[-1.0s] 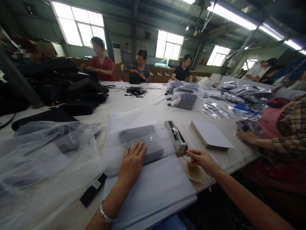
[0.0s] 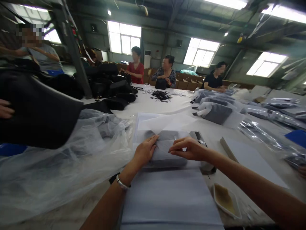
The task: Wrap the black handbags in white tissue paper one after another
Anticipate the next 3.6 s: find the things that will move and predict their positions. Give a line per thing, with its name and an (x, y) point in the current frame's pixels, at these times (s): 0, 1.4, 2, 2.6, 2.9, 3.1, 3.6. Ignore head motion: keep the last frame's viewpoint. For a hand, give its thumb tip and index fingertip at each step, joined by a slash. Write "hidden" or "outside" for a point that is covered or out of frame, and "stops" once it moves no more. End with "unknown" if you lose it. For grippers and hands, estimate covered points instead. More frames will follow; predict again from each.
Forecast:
piece of clear tape: (168, 151) (160, 145) (162, 144) (157, 145) hidden hidden hidden
left hand: (155, 146)/(160, 136) (157, 143)/(159, 144) (156, 146)/(160, 141) (152, 145)/(158, 138) (152, 146)/(156, 135) stops
right hand: (174, 154)/(170, 154) (164, 145)/(163, 148) (165, 144)/(166, 147) (160, 146)/(160, 147) (159, 143)/(159, 143) (158, 143)/(160, 139) (158, 143)/(162, 134)

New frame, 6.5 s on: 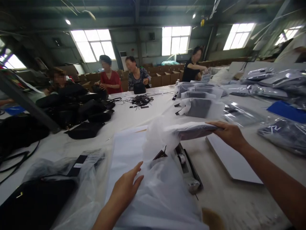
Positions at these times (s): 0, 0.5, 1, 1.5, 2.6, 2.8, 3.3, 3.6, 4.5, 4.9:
black handbag wrapped in white tissue: (189, 131) (190, 128) (186, 134) (166, 141) (141, 162) (144, 161) (133, 166) (128, 164) (131, 166) (134, 164)
left hand: (141, 175)/(142, 161) (160, 166)/(157, 146) (147, 180)/(148, 171) (122, 192)/(126, 181) (112, 200)/(118, 199) (111, 205)/(116, 207) (108, 199)/(114, 199) (107, 199)/(114, 198) (108, 199)/(110, 211) (116, 213)/(121, 216)
right hand: (211, 128)/(207, 122) (209, 127)/(206, 120) (202, 134)/(201, 126) (181, 138)/(181, 130) (156, 161)/(160, 150) (158, 159)/(162, 149) (151, 166)/(152, 150) (113, 194)/(106, 187) (100, 192)/(103, 194) (97, 189)/(99, 189)

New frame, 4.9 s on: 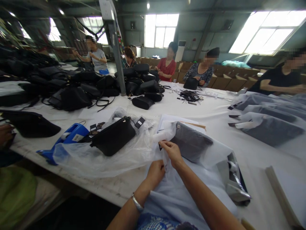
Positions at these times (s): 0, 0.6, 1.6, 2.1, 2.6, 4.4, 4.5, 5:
black handbag wrapped in white tissue: (190, 142) (187, 144) hidden hidden (180, 141) (282, 139) (272, 138) (284, 148)
left hand: (164, 165)/(168, 170) (164, 144)/(163, 137) unknown
right hand: (160, 142)/(158, 144) (165, 148)/(162, 150) (166, 146)/(163, 147) (217, 146)/(210, 150) (178, 159)/(178, 150) (287, 136)/(292, 133) (278, 138)/(281, 132) (220, 221)/(210, 186)

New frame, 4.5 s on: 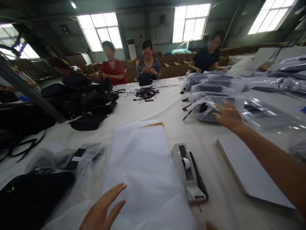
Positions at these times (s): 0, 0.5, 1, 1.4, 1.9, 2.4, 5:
black handbag wrapped in white tissue: (215, 109) (224, 116) stops
black handbag with hang tag: (37, 198) (37, 198) (37, 198) (37, 198) (37, 198) (37, 198) outside
white tissue paper sheet: (142, 176) (142, 176) (141, 179) (144, 186) (142, 204) (143, 206) outside
stack of white tissue paper: (142, 177) (142, 177) (137, 197) (140, 208) (138, 227) (140, 220) outside
left hand: (123, 199)/(127, 184) outside/(137, 226) outside outside outside (124, 159)/(120, 151) outside
right hand: (214, 112)/(215, 105) outside/(160, 221) outside outside outside outside unknown

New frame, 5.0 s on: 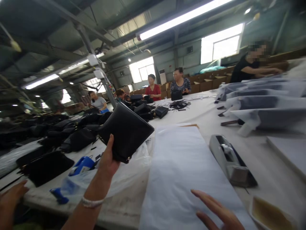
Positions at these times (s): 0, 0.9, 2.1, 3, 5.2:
black handbag with hang tag: (125, 132) (203, 171) (181, 161) (179, 158) hidden
white tissue paper sheet: (181, 179) (181, 179) (181, 179) (181, 179) (179, 141)
left hand: (115, 136)/(120, 134) (158, 159)/(167, 155) (148, 163)/(143, 158) (183, 175)/(181, 160) unknown

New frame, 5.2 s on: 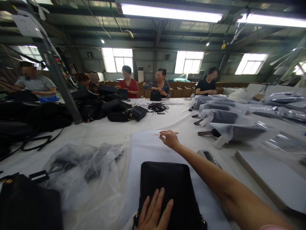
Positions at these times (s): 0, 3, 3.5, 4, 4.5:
white tissue paper sheet: (163, 157) (160, 177) (158, 178) (169, 182) (168, 183)
right hand: (161, 136)/(160, 137) outside outside/(174, 200) outside/(174, 203) outside

